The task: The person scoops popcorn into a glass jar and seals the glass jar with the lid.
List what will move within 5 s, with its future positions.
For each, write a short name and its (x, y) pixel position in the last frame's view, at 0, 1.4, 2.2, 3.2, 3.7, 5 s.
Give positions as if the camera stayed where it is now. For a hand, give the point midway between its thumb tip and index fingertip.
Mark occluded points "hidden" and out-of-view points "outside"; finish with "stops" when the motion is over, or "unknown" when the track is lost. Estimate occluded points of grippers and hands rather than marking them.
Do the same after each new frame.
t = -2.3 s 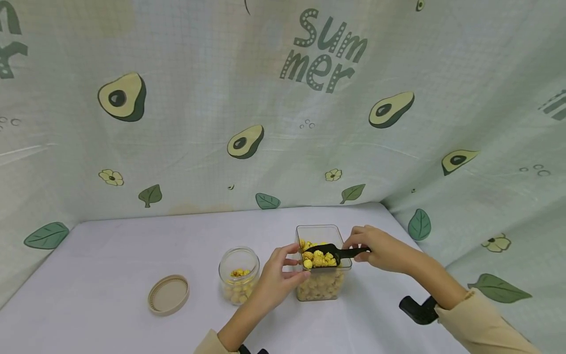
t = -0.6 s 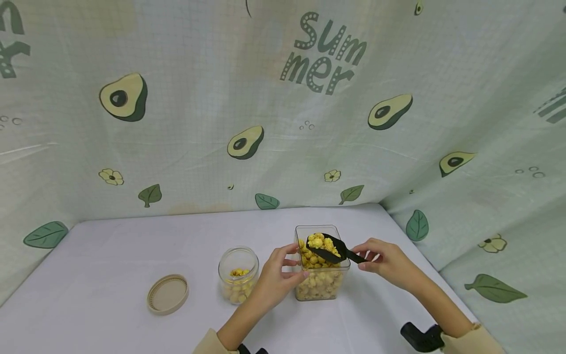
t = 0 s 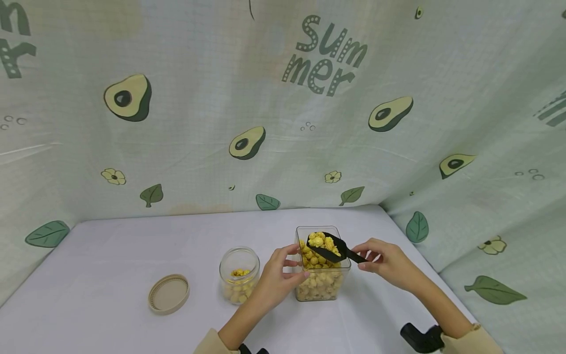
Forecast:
black plastic scoop: (333, 248) (333, 243) (326, 245) (289, 246) (271, 248) (266, 248)
left hand: (307, 261) (242, 259) (226, 273) stops
right hand: (358, 262) (360, 259) (353, 261) (318, 257) (298, 258) (290, 250)

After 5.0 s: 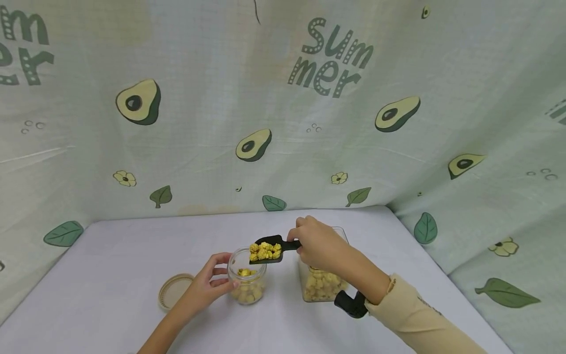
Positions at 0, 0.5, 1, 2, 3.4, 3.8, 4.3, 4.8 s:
black plastic scoop: (272, 249) (270, 250) (270, 250) (277, 242) (324, 240) (335, 241) (343, 241) (348, 241)
left hand: (235, 273) (235, 273) (235, 273) (235, 272) (235, 272) (247, 259) (300, 268) (313, 261)
right hand: (296, 251) (296, 248) (297, 249) (305, 247) (351, 252) (362, 255) (371, 255) (376, 256)

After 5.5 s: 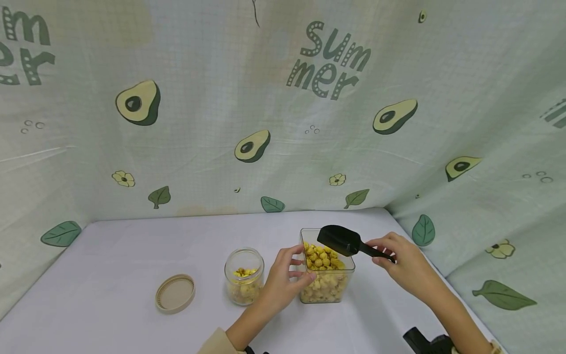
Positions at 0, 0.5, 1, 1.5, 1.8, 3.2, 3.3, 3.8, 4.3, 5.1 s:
black plastic scoop: (347, 242) (346, 242) (342, 243) (339, 247) hidden (337, 262) stops
right hand: (374, 257) (374, 251) (373, 241) (357, 239) (344, 239) unknown

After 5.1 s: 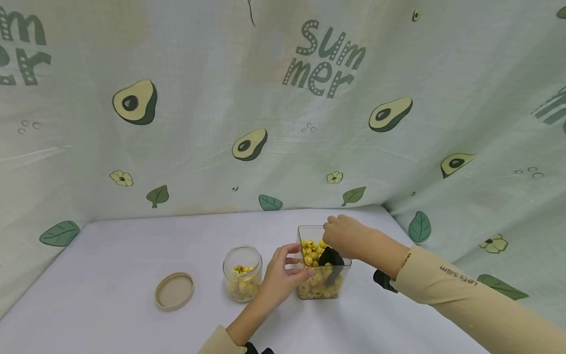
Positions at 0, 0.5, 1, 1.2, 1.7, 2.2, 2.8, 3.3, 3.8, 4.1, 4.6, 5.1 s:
right hand: (342, 250) (347, 252) (348, 251) (342, 248) (346, 250) (341, 254) (343, 257) (346, 253) (348, 257) (347, 258) (351, 258) (353, 261)

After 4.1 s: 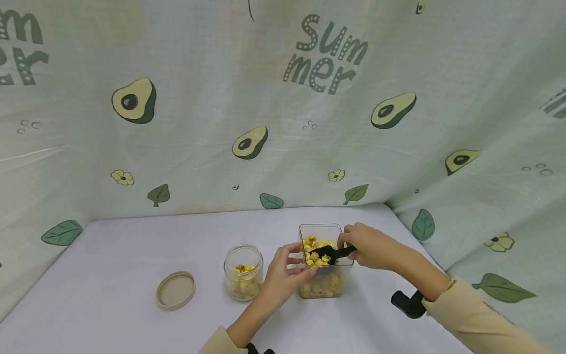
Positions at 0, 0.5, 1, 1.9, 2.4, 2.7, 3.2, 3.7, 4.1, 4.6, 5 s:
black plastic scoop: (330, 255) (331, 253) (332, 252) (336, 251) (335, 245) (335, 242) (334, 240) (331, 240) (328, 238) (313, 237) (289, 240)
left hand: (311, 259) (311, 259) (311, 259) (311, 260) (306, 259) (285, 256) (227, 263) (225, 272) (230, 272) stops
right hand: (348, 257) (352, 258) (355, 261) (363, 265) (362, 260) (360, 257) (361, 256) (358, 256) (356, 255) (340, 253) (317, 252)

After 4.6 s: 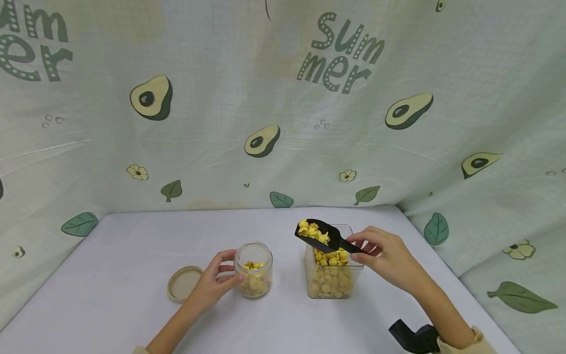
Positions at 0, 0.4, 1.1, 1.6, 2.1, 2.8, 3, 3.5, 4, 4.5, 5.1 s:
black plastic scoop: (325, 237) (300, 239) (273, 247) (268, 247) (266, 248) (276, 240) (282, 236) (301, 237) (318, 237) (334, 236) (347, 239)
left hand: (240, 268) (240, 267) (241, 267) (241, 267) (240, 267) (240, 268) (240, 268) (240, 268) (240, 268) (240, 267) (265, 265)
right hand: (351, 253) (328, 252) (299, 251) (291, 248) (290, 247) (301, 244) (309, 243) (330, 247) (346, 249) (360, 250) (374, 254)

